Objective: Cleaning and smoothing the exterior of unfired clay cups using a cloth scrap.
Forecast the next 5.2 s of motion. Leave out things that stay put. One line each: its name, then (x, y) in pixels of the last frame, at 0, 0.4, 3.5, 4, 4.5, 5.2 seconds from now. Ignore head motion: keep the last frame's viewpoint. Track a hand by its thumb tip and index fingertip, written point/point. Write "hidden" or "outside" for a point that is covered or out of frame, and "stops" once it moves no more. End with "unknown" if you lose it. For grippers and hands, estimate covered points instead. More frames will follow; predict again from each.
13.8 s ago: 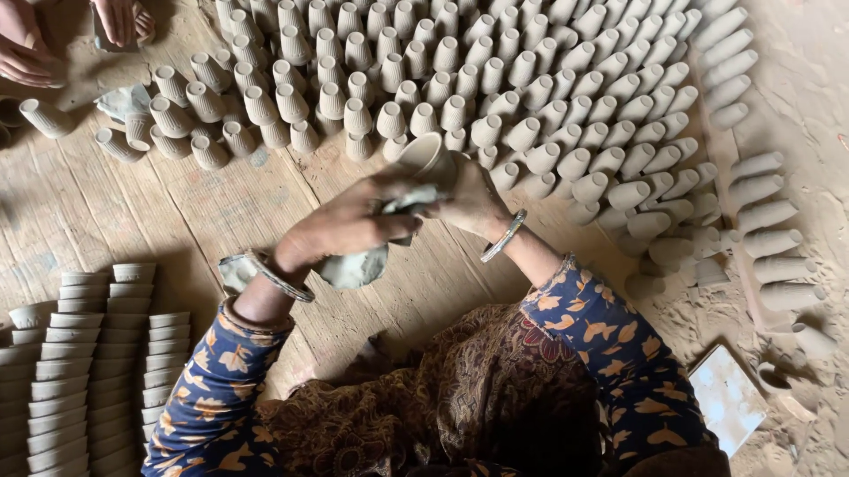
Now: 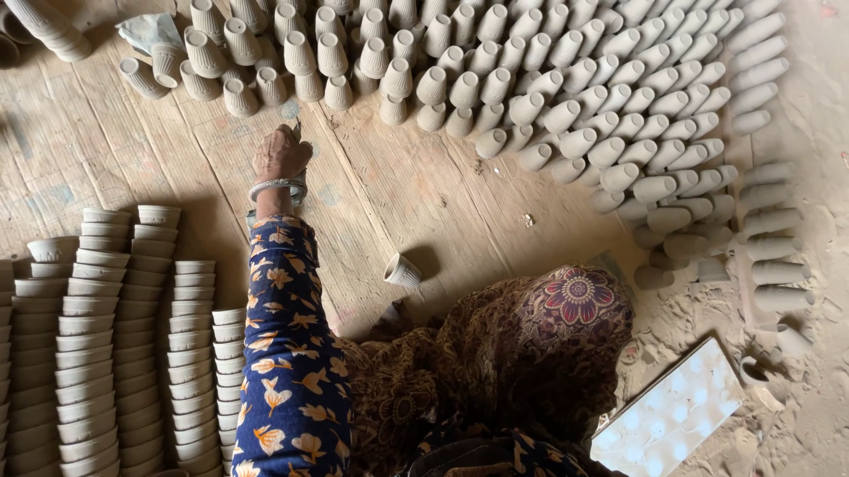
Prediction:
grey cloth scrap: (296, 133) (296, 129) (297, 123) (297, 124) (247, 153) (417, 261)
left hand: (306, 146)/(295, 140) (303, 146)/(295, 142) (303, 142)/(295, 137) (305, 142)/(294, 138) (246, 178)/(239, 177) (427, 234)/(429, 227)

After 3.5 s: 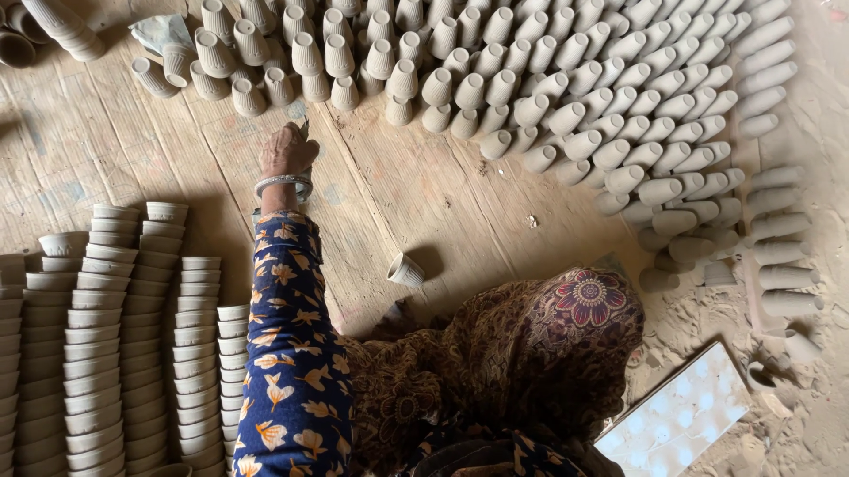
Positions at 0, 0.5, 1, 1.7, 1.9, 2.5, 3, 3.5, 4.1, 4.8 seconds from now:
grey cloth scrap: (304, 129) (304, 129) (255, 158) (421, 264) (449, 286) (470, 306) (468, 312) (456, 310) (491, 312) (464, 321)
ribbed unfired clay cup: (658, 280) (658, 280) (658, 280) (658, 280) (658, 280) (658, 280) (662, 294) (594, 280) (498, 280) (479, 277)
left hand: (310, 147)/(302, 142) (311, 148)/(301, 143) (254, 182)/(247, 181) (431, 238)/(434, 231) (458, 266)/(463, 257) (479, 285)/(478, 277) (479, 294)/(478, 287) (457, 283)/(457, 281) (490, 276)/(472, 255) (456, 283)/(458, 277)

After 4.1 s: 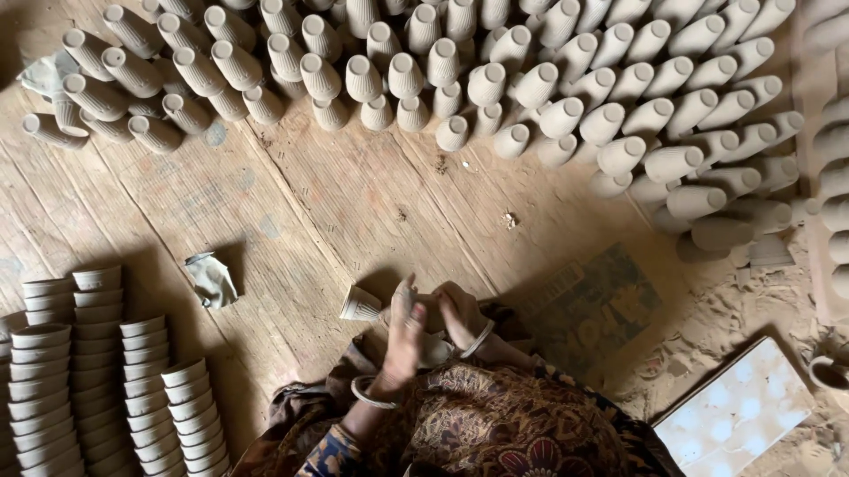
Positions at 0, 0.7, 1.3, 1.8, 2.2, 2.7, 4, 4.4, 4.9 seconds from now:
grey cloth scrap: (430, 347) (422, 344) (421, 346) (420, 339) (410, 363) (410, 325) (452, 351) (409, 376) (414, 347)
ribbed unfired clay cup: (430, 313) (413, 308) (434, 315) (433, 330) (419, 327) (430, 333) (446, 339) (420, 348) (423, 329)
left hand: (421, 308)/(412, 276) (406, 305)/(415, 293) (412, 312)/(411, 278) (423, 356)/(421, 297) (407, 308)/(421, 298) (417, 322)/(430, 309) (435, 334)/(430, 303) (403, 312)/(417, 303) (405, 307)/(428, 300)
right hand: (436, 299)/(434, 299) (425, 307)/(429, 311) (449, 296)/(443, 302) (436, 318)/(443, 318) (427, 320)/(425, 318) (429, 328)/(441, 328) (435, 308)/(433, 308) (426, 332)/(430, 319) (426, 314)/(427, 307)

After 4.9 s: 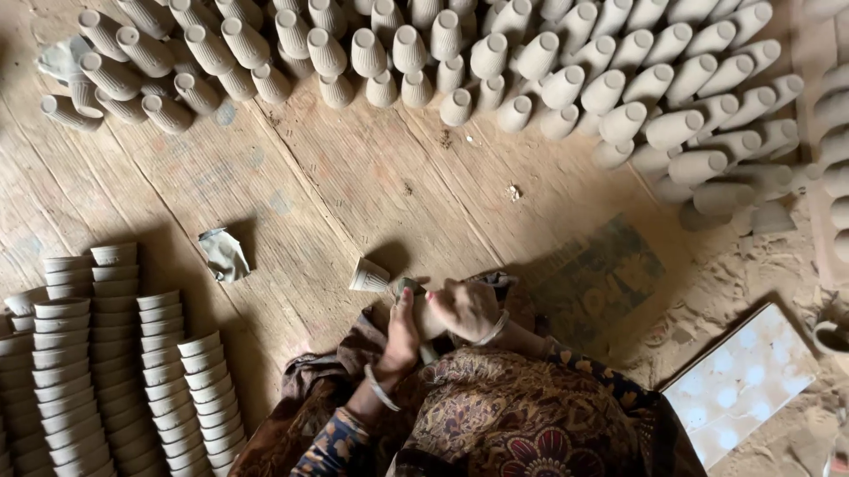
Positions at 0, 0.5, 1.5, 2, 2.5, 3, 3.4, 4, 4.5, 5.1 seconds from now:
grey cloth scrap: (419, 331) (357, 303) (334, 318) (342, 316) (371, 315) (334, 332) (340, 335) (338, 332) (383, 303) (431, 343)
ribbed unfired clay cup: (370, 276) (375, 279) (362, 294) (368, 288) (393, 286) stops
ribbed unfired clay cup: (428, 314) (442, 265) (380, 294) (383, 288) (408, 290) stops
ribbed unfired clay cup: (455, 107) (455, 107) (455, 107) (455, 107) (455, 107) (455, 107) (500, 104) (504, 143) (423, 279) (440, 309)
left hand: (409, 292)/(432, 285) (350, 274)/(371, 261) (342, 287)/(349, 288) (351, 288)/(357, 284) (380, 288)/(389, 286) (329, 299)/(330, 291) (328, 307)/(327, 300) (322, 306)/(323, 301) (387, 278)/(366, 242) (418, 297)/(432, 292)
right hand: (431, 299)/(432, 292) (457, 267)/(454, 254) (448, 295)/(449, 282) (420, 331)/(422, 304) (415, 357)/(408, 321) (454, 267)/(462, 248) (473, 161)/(477, 120) (489, 173)/(504, 152) (428, 275)/(426, 261) (432, 303)/(429, 290)

